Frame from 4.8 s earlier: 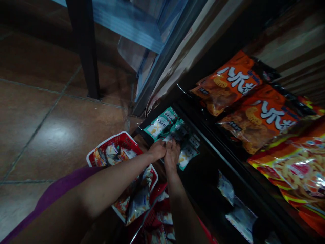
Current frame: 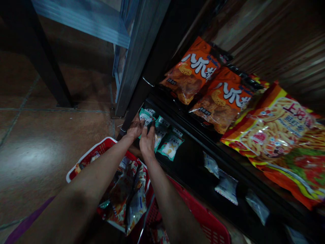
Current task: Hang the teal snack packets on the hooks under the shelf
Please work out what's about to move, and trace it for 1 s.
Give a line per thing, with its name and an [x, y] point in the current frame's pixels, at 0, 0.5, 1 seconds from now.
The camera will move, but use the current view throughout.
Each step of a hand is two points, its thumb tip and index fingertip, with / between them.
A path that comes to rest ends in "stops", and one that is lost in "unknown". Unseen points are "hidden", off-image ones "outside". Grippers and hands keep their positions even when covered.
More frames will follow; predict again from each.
teal snack packet: [146, 119] [149, 120] [150, 133]
left hand: [144, 120]/[139, 113] [147, 127]/[142, 118] [152, 194]/[155, 185]
right hand: [146, 126]/[153, 122] [170, 210]/[164, 192] [192, 217]/[183, 202]

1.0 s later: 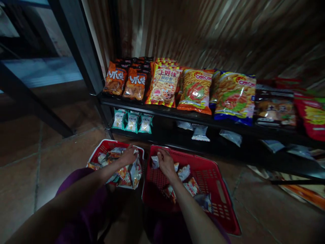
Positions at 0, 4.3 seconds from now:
left hand: [135, 153]/[138, 150] [105, 142]/[104, 142]
right hand: [159, 152]/[157, 150] [132, 177]/[121, 168]

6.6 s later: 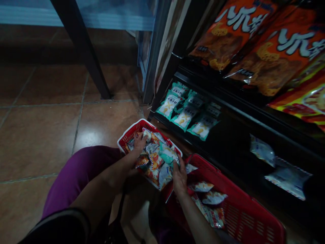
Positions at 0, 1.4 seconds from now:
left hand: [146, 136]/[146, 136] [152, 153]/[154, 145]
right hand: [175, 161]/[178, 155] [168, 156]/[179, 146]

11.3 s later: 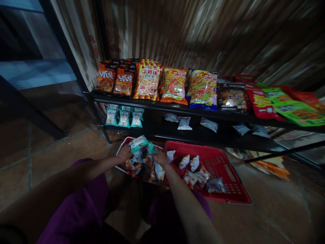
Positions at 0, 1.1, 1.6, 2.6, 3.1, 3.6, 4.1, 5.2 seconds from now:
teal snack packet: [139, 144] [148, 136] [145, 138] [147, 140] [152, 141] [153, 138] [146, 128] [145, 129]
left hand: [131, 154]/[132, 156] [140, 127]/[138, 129] [139, 126]/[137, 129] [147, 134]/[147, 134] [147, 139]/[147, 138] [149, 142]/[150, 141] [145, 134]/[146, 133] [143, 131]/[146, 131]
right hand: [152, 154]/[150, 147] [149, 144]/[153, 146] [147, 145]/[150, 146] [155, 133]/[155, 133] [160, 133]/[161, 135] [161, 131]/[162, 135] [156, 135]/[155, 138] [149, 135]/[150, 138]

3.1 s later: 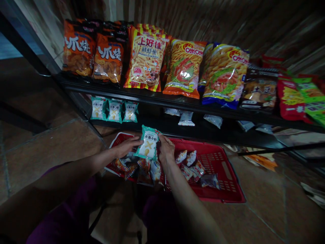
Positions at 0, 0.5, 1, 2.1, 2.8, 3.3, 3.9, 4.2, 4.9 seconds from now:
teal snack packet: [149, 143] [150, 140] [142, 127] [140, 129] [140, 129] [134, 135] [135, 137] [136, 140] [137, 140]
left hand: [143, 142]/[143, 138] [145, 149]/[146, 145] [139, 136]/[141, 133] [137, 131]/[141, 131] [136, 127]/[133, 123] [133, 124]/[133, 123] [135, 125]/[135, 129] [136, 126]/[136, 130] [136, 127]/[137, 128]
right hand: [159, 134]/[159, 135] [160, 131]/[161, 135] [154, 136]/[152, 139] [144, 139]/[146, 141] [146, 139]/[147, 139] [138, 149]/[139, 152] [137, 152]/[135, 152] [135, 153]/[132, 156] [151, 137]/[151, 134]

